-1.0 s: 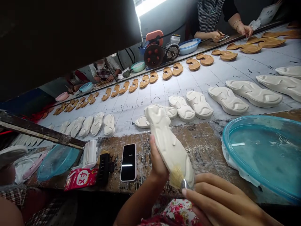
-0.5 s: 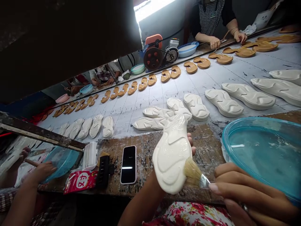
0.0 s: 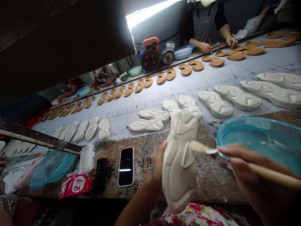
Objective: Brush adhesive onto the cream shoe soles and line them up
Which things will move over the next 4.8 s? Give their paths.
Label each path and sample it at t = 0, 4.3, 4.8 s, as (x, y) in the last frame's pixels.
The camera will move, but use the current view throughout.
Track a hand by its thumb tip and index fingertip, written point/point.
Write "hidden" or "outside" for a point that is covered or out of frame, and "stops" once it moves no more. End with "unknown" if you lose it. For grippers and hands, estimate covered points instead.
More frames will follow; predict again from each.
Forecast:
wooden-handled brush: (235, 161) hidden outside
cream shoe sole: (180, 160) (128, 119) (128, 119)
cream shoe sole: (146, 126) (156, 119) (180, 152)
left hand: (171, 142)/(191, 145) (154, 129)/(157, 123) (171, 149)/(178, 144)

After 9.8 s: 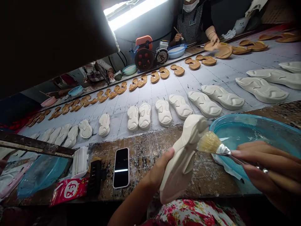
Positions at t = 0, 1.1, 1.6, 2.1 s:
cream shoe sole: (182, 158) (144, 149) (142, 158) (151, 159)
left hand: (174, 152)/(195, 158) (136, 141)/(155, 133) (159, 137)/(174, 137) (152, 141)/(175, 147)

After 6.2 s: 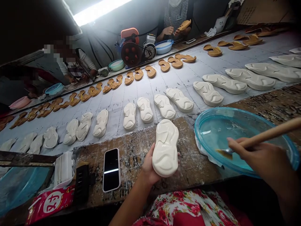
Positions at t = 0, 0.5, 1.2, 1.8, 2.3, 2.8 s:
wooden-handled brush: (256, 139) (227, 177) (223, 179) hidden hidden (240, 146)
cream shoe sole: (166, 148) (181, 140) (182, 134) (176, 142) (166, 155) (188, 155)
left hand: (159, 143)/(177, 146) (168, 140)/(187, 147) (174, 144)/(186, 141) (162, 135)/(181, 135) (158, 141)/(176, 139) (174, 145)/(198, 157)
right hand: (225, 144)/(230, 146) (226, 175)/(214, 171) (217, 182)/(207, 178) unknown

